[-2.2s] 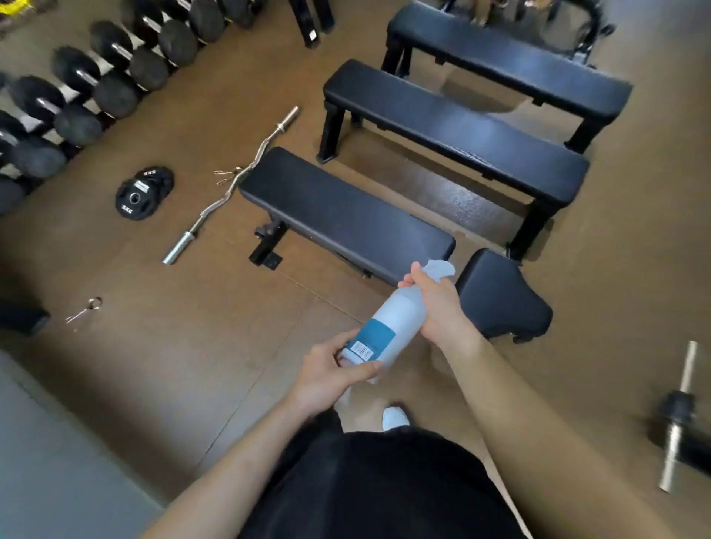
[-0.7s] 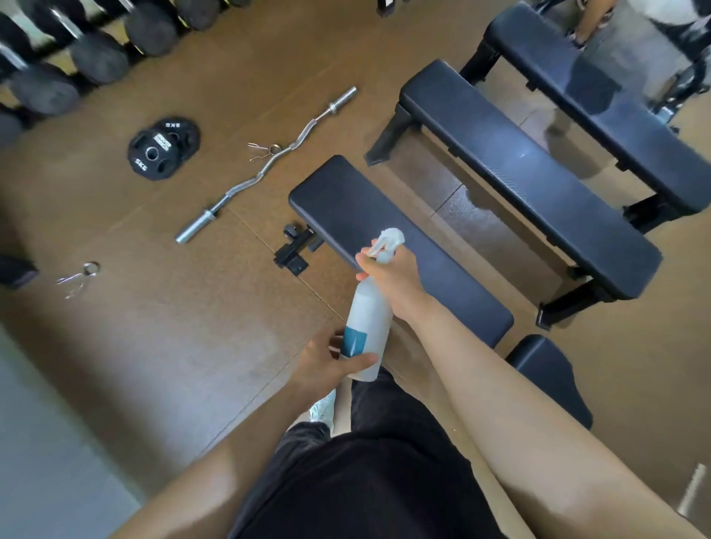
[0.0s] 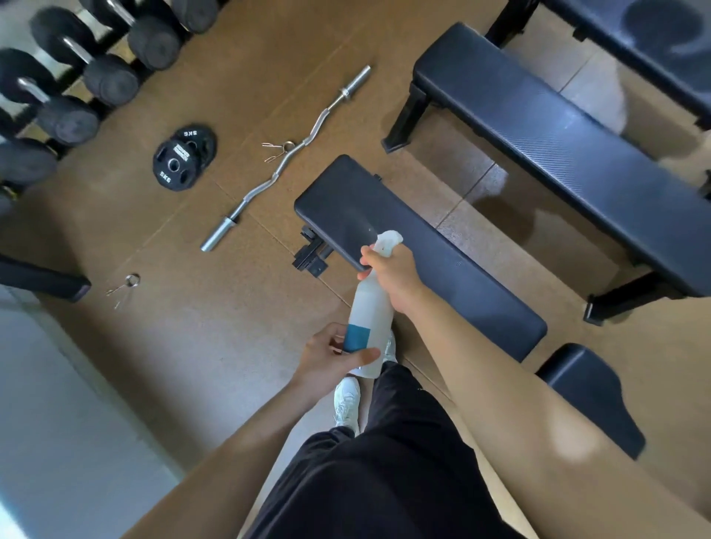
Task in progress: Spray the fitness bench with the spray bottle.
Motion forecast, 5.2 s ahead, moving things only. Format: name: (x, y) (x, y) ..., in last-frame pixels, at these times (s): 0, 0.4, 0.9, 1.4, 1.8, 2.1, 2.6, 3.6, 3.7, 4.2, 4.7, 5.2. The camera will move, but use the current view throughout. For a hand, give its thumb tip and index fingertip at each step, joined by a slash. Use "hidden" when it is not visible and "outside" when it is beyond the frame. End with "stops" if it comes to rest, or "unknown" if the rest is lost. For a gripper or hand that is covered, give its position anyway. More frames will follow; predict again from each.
white spray bottle with teal label: (371, 309) (382, 359) (432, 483) outside outside outside outside outside outside outside (502, 474) (436, 425)
left hand: (376, 353)/(360, 338) (379, 401)/(364, 378) outside/(407, 493) outside outside outside outside outside outside (598, 532)/(583, 499) (524, 444)/(507, 414) (443, 390)/(431, 377)
right hand: (364, 250)/(368, 252) (389, 294)/(391, 296) (463, 412)/(462, 420) (564, 531)/(551, 527) outside outside outside outside outside outside (487, 515)/(506, 474) (426, 472)/(441, 426)

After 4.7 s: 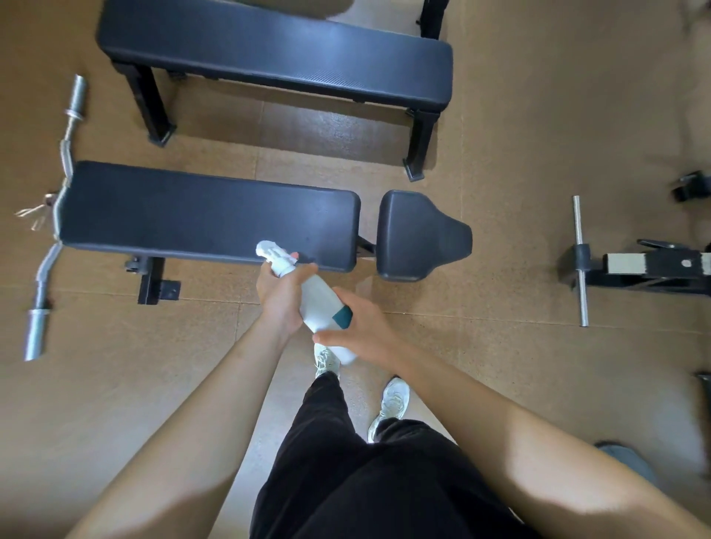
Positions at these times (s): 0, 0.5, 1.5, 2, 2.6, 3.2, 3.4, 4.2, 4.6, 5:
white spray bottle with teal label: (317, 303) (240, 307) (506, 321) (555, 322) (571, 184) (535, 56) (530, 17) outside outside outside
left hand: (317, 269)/(297, 258) (228, 277)/(217, 275) (508, 291)/(479, 284) (550, 289)/(522, 287) (558, 152)/(535, 163) (497, 21)/(501, 39) outside outside outside outside
right hand: (315, 339)/(321, 301) (241, 346)/(247, 306) (517, 356)/(503, 318) (571, 349)/(553, 321) (591, 206)/(574, 179) (556, 69)/(537, 50) (551, 27)/(525, 18) outside outside outside

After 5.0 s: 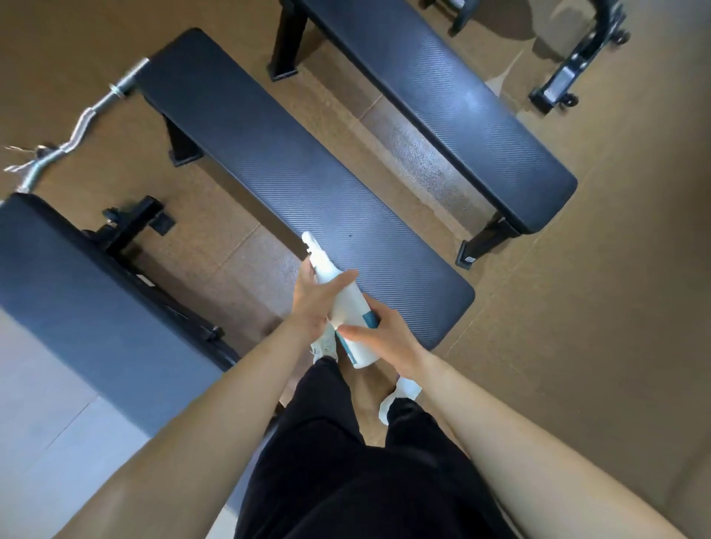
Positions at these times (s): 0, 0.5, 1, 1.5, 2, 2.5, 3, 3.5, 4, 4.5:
white spray bottle with teal label: (345, 302) (320, 276) (368, 280) (343, 273) (265, 197) (182, 111) (162, 81) (186, 97) (292, 183) (377, 273)
left hand: (360, 271)/(334, 262) (336, 277)/(324, 261) (387, 310)/(361, 269) (360, 308)/(337, 263) (277, 223)/(248, 194) (188, 127)/(170, 123) (165, 94)/(154, 101) (191, 112)/(179, 119) (306, 204)/(280, 193) (397, 303)/(366, 283)
right hand: (338, 329)/(344, 304) (336, 244)/(354, 229) (361, 228)/(368, 233) (335, 222)/(342, 225) (251, 143)/(267, 142) (168, 64)/(179, 63) (152, 38)/(157, 33) (171, 54)/(179, 50) (270, 130)/(282, 131) (369, 224)/(369, 228)

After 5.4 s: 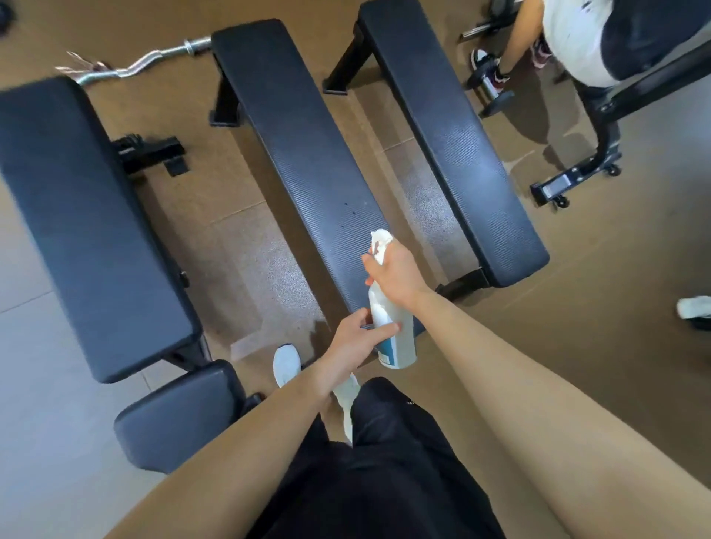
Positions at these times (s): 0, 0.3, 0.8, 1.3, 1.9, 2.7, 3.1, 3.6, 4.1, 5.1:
white spray bottle with teal label: (390, 304) (414, 309) (478, 333) (509, 376) (568, 408) (609, 285) (592, 273) (583, 248) (574, 225) (513, 141)
left hand: (398, 325)/(386, 318) (425, 327)/(413, 321) (494, 344)/(476, 348) (524, 387)/(511, 399) (591, 420)/(562, 420) (634, 297)/(601, 297) (611, 286)/(585, 283) (605, 258)/(577, 260) (592, 236)/(570, 236) (528, 148)/(508, 153)
right hand: (369, 254)/(374, 256) (393, 262)/(395, 264) (447, 296)/(451, 299) (473, 345)/(470, 341) (530, 373)/(529, 374) (589, 250)/(588, 252) (569, 242)/(574, 245) (562, 217)/(563, 221) (552, 197)/(552, 197) (494, 112)/(496, 116)

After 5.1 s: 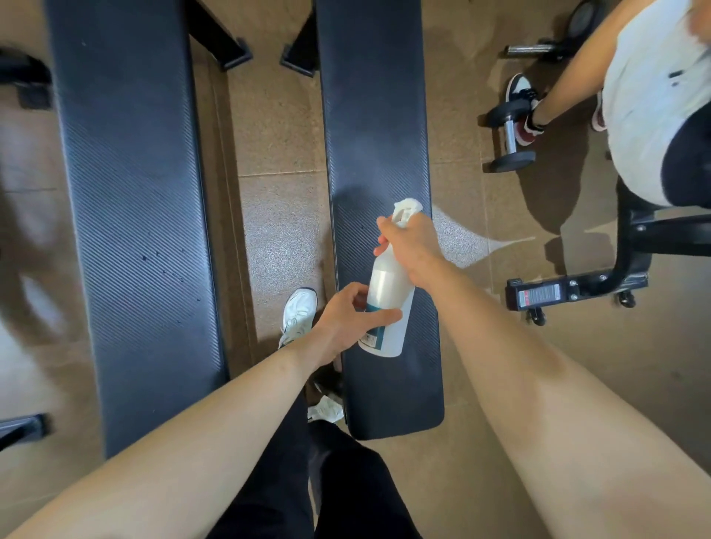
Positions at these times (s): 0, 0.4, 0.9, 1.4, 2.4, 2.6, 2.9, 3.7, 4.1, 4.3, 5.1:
white spray bottle with teal label: (390, 283) (396, 289) (372, 173) (367, 81) (366, 69) (367, 85) (380, 148) (433, 390) (423, 457) (405, 511) outside
left hand: (399, 311)/(376, 297) (405, 317)/(381, 303) (376, 191)/(360, 190) (372, 90)/(355, 95) (372, 82)/(355, 87) (372, 100)/(356, 99) (383, 161)/(369, 160) (445, 422)/(427, 407) (432, 495)/(412, 470) outside/(393, 523) outside
right hand: (383, 219)/(386, 225) (386, 222)/(391, 226) (366, 116)/(371, 122) (359, 17)/(365, 25) (358, 6)/(363, 23) (356, 27)/(364, 36) (378, 89)/(382, 101) (418, 327)/(424, 327) (413, 388)/(422, 390) (410, 437)/(414, 443) outside/(192, 538)

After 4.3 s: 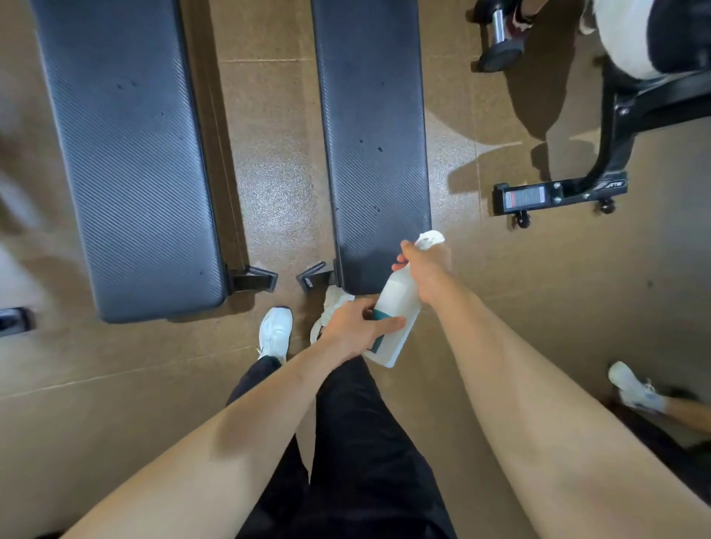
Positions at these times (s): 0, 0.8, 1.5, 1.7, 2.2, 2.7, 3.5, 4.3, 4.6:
white spray bottle with teal label: (400, 302) (201, 376) outside outside outside outside outside outside outside
left hand: (404, 318)/(388, 312) (208, 411)/(198, 392) outside outside outside outside outside outside outside
right hand: (404, 242)/(407, 249) (175, 306)/(188, 311) outside outside outside outside outside outside outside

